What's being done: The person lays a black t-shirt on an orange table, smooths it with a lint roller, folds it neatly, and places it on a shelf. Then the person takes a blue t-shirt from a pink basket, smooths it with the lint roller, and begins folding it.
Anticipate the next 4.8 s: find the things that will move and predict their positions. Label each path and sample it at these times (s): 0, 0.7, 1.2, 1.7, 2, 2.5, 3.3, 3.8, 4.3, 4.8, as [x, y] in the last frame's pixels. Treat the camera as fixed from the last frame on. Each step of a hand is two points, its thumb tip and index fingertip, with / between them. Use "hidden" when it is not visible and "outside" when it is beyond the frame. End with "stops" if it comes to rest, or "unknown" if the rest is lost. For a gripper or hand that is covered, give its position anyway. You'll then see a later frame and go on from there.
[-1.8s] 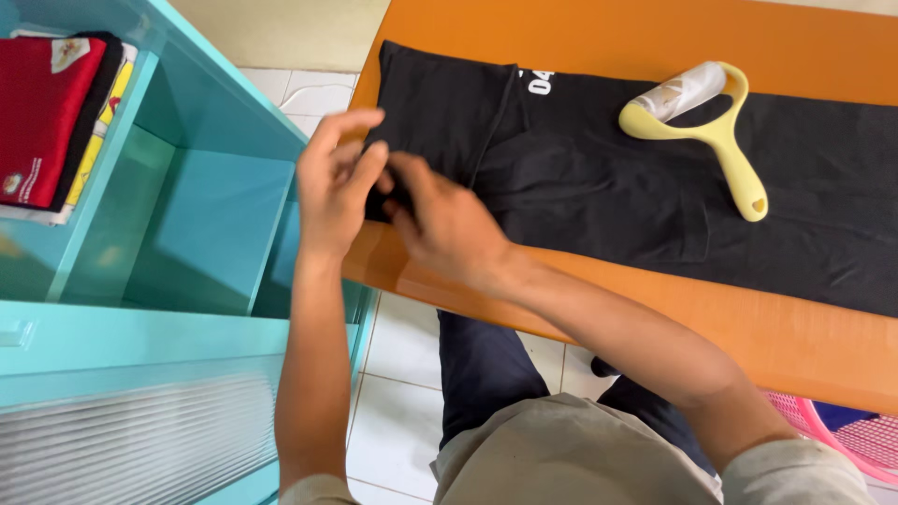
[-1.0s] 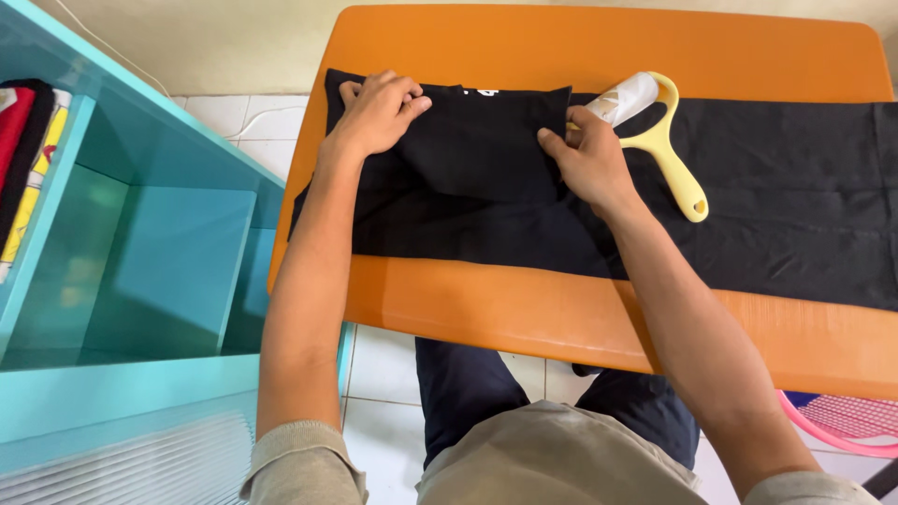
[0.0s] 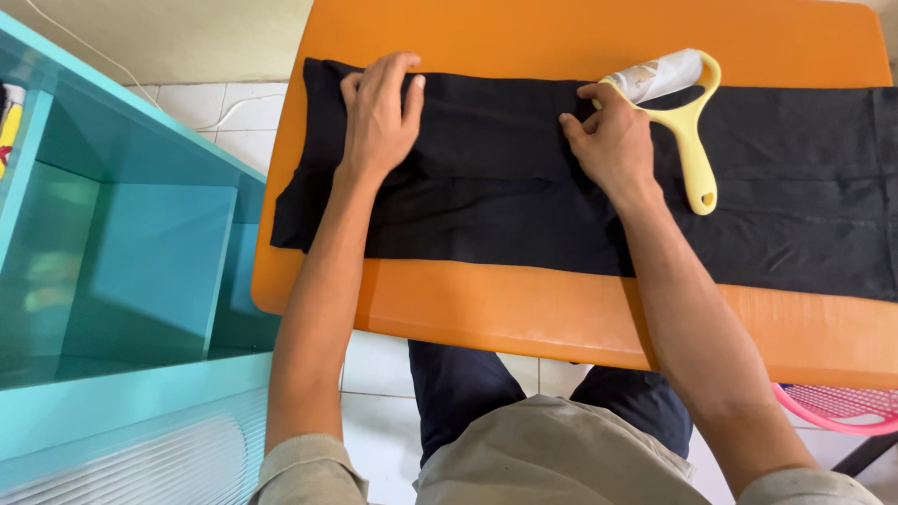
black t-shirt: [582, 182] [552, 167] [565, 169] [581, 172] [583, 175] [584, 173] [558, 166] [570, 172] [573, 167] [583, 168]
left hand: [417, 81]/[414, 62] [405, 136]/[400, 102] [451, 259]/[452, 232] [461, 183]/[444, 169] [453, 166]/[445, 150] [457, 158]/[453, 143] [387, 234]/[360, 187] [458, 156]/[454, 141] [464, 161]/[450, 158] [422, 84]/[384, 52]
right hand: [566, 120]/[584, 94] [485, 172]/[479, 128] [615, 239]/[606, 212] [615, 175]/[626, 148] [618, 156]/[625, 146] [626, 155]/[637, 138] [591, 252]/[598, 200] [522, 164]/[519, 141] [551, 184]/[546, 173] [537, 179]/[532, 168]

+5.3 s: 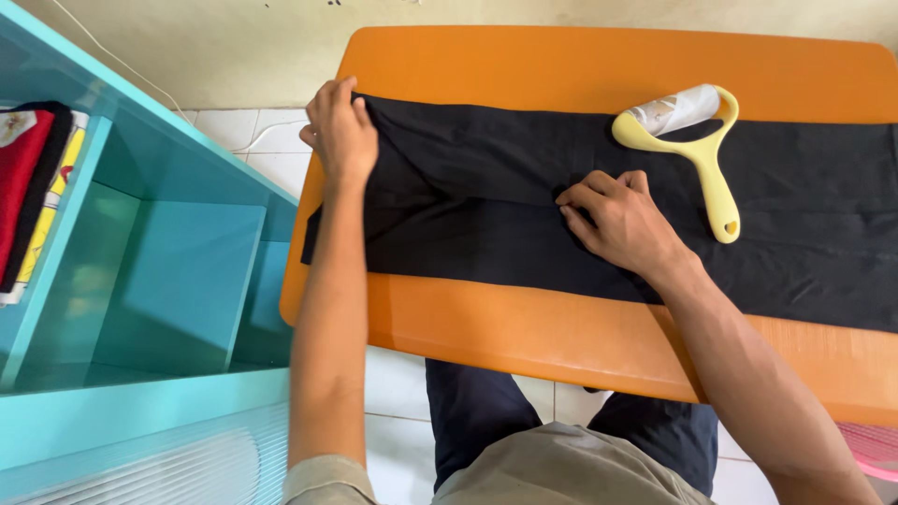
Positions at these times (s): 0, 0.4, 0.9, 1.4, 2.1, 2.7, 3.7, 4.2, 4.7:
black t-shirt: [596, 203] [594, 201] [585, 210] [586, 211] [593, 212] [592, 212] [620, 211] [608, 198] [608, 198]
left hand: [365, 101]/[355, 81] [374, 97]/[368, 93] [375, 115]/[366, 102] [369, 118]/[352, 104] [350, 109]/[355, 109] [341, 98]/[350, 102] [459, 157]/[434, 118] [499, 178]/[499, 148] [594, 293]/[599, 248]
right hand: [567, 213]/[565, 203] [566, 212]/[566, 203] [573, 122]/[586, 113] [592, 114]/[605, 124] [595, 113]/[606, 123] [594, 113]/[606, 124] [535, 169]/[538, 130] [780, 156]/[775, 147] [650, 198]/[650, 181]

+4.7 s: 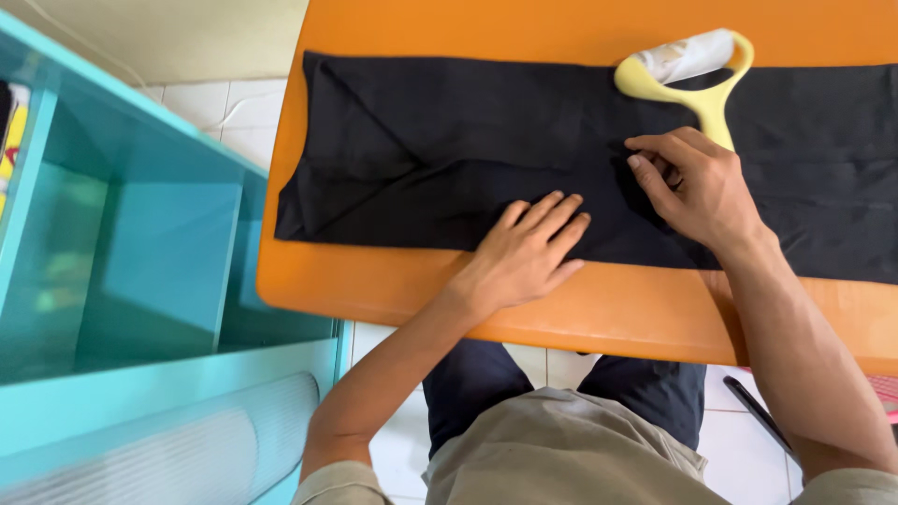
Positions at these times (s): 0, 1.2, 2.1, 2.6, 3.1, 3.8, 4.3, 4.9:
black t-shirt: [582, 161] [582, 161] [582, 161] [582, 161] [574, 145] [579, 157] [578, 162] [575, 164]
yellow lint roller: [699, 93] [677, 54] [506, 14] [492, 18] stops
left hand: [578, 261]/[582, 215] [455, 142]/[430, 99] [446, 149]/[425, 114] [443, 152]/[432, 111] [860, 263]/[873, 229] outside outside outside
right hand: [634, 161]/[634, 143] [689, 91]/[711, 45] [533, 21]/outside [720, 32]/outside outside outside [878, 107]/outside outside

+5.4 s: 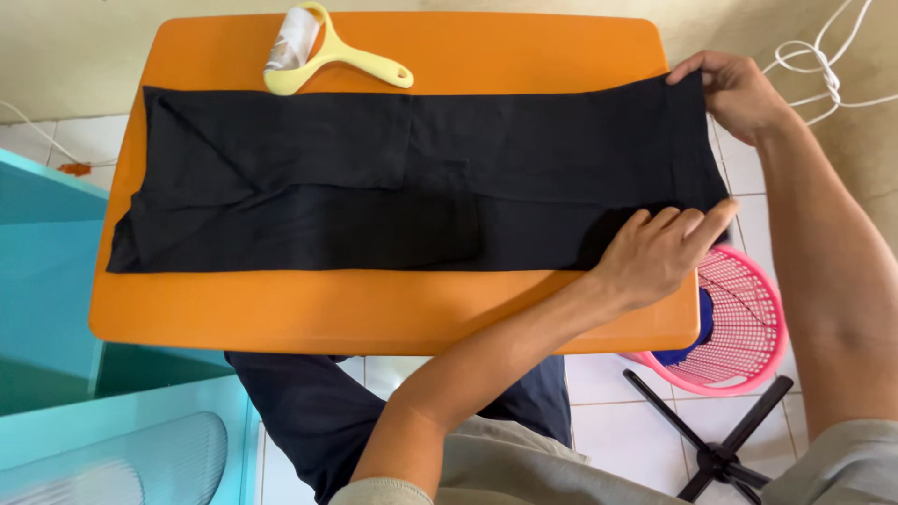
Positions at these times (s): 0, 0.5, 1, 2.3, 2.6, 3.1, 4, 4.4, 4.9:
black t-shirt: [421, 182] [415, 185] [345, 202] [288, 197] [284, 193] [283, 178] stops
yellow lint roller: [326, 52] [326, 52] [326, 52] [326, 52] [326, 52] [326, 52] [326, 52] [318, 55] [414, 81]
left hand: [690, 242]/[721, 205] [664, 238]/[667, 216] [521, 251]/[520, 235] [301, 265]/[278, 198] [299, 263]/[267, 204] [390, 192]/[387, 150] [357, 140]/[335, 102] [359, 146]/[340, 108] [347, 163]/[324, 120]
right hand: [699, 106]/[673, 85] [654, 82]/[655, 67] [496, 39]/[502, 33] [312, 109]/[309, 71] [308, 97]/[309, 65] [404, 65]/[399, 58] [489, 77]/[501, 45] [309, 72]/[304, 12] [400, 71]/[395, 15]

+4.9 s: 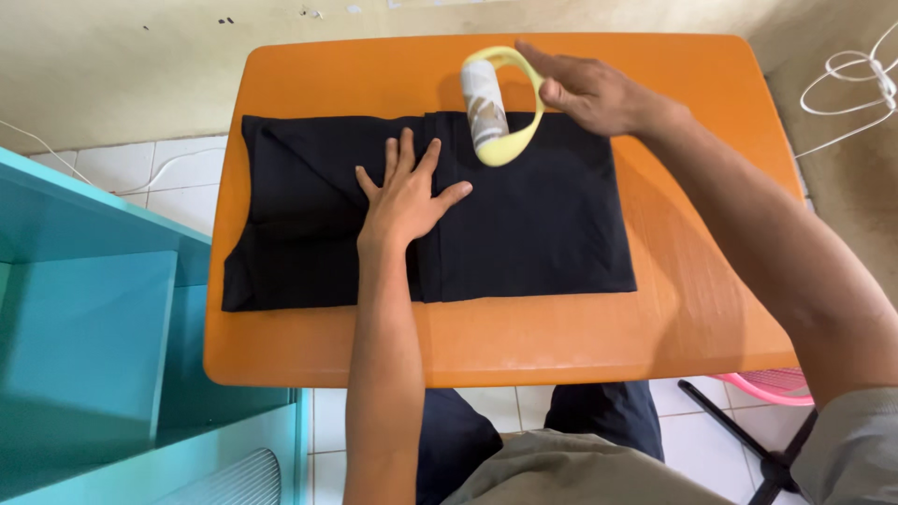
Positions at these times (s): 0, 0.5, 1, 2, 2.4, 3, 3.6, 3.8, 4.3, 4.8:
black t-shirt: [428, 210] [428, 210] [428, 210] [428, 210] [428, 210] [428, 210] [428, 210] [428, 210] [423, 202] [397, 215]
yellow lint roller: [522, 101] [562, 137] [684, 111] [652, 200] [605, 248] [663, 251] [722, 258] [754, 250] [698, 176] [676, 195]
left hand: [465, 186]/[435, 142] [447, 170]/[449, 138] [464, 163]/[458, 136] [479, 239]/[474, 206] [463, 259]/[458, 219] [479, 262]/[475, 228] [480, 268]/[467, 227] [482, 266]/[470, 224] [465, 283]/[446, 227] [593, 378]/[592, 289]
right hand: [535, 95]/[525, 38] [564, 125]/[562, 94] [682, 89]/[679, 55] [634, 158]/[627, 122] [582, 223]/[575, 199] [635, 203]/[631, 183] [723, 222]/[720, 193] [767, 209]/[772, 178] [727, 168]/[741, 156] [710, 170]/[754, 133]

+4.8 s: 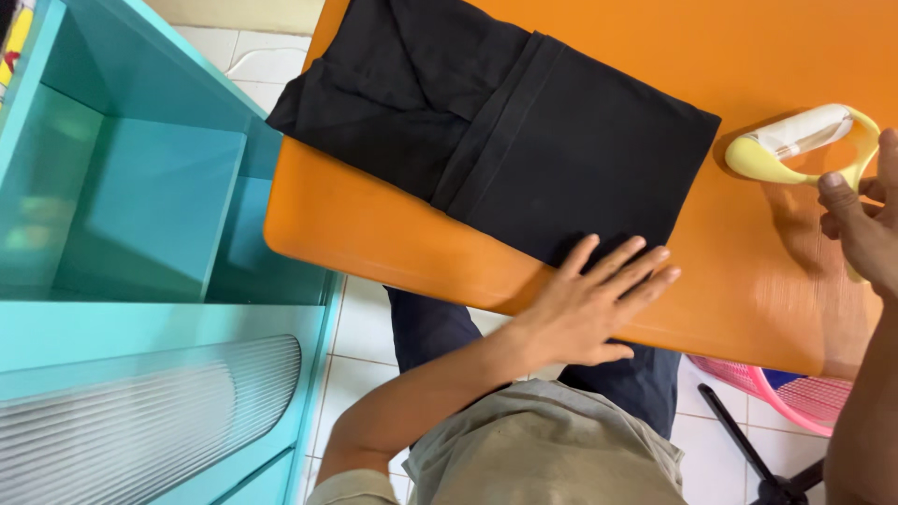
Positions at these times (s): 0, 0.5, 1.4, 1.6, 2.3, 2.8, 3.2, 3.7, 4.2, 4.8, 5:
black t-shirt: [498, 126] [494, 133] [493, 200] [498, 220] [514, 120] [507, 150] [506, 160] [516, 154] stops
left hand: [637, 352]/[668, 261] [604, 325]/[637, 301] [475, 382]/[483, 392] [464, 404]/[472, 417] [392, 34]/[372, 8] [401, 95]/[380, 60] [400, 115]/[388, 83] [495, 220]/[468, 164] [499, 127]/[479, 78] [460, 112]/[439, 76] [512, 187]/[486, 136]
right hand: [830, 180]/[897, 152] [818, 200]/[860, 184] [643, 340]/[637, 324] [671, 354]/[676, 337] outside [569, 61]/outside [564, 73]/[600, 8] [523, 184]/[526, 129] [517, 114]/[528, 64] [622, 72]/[634, 26] [767, 118]/[801, 75]

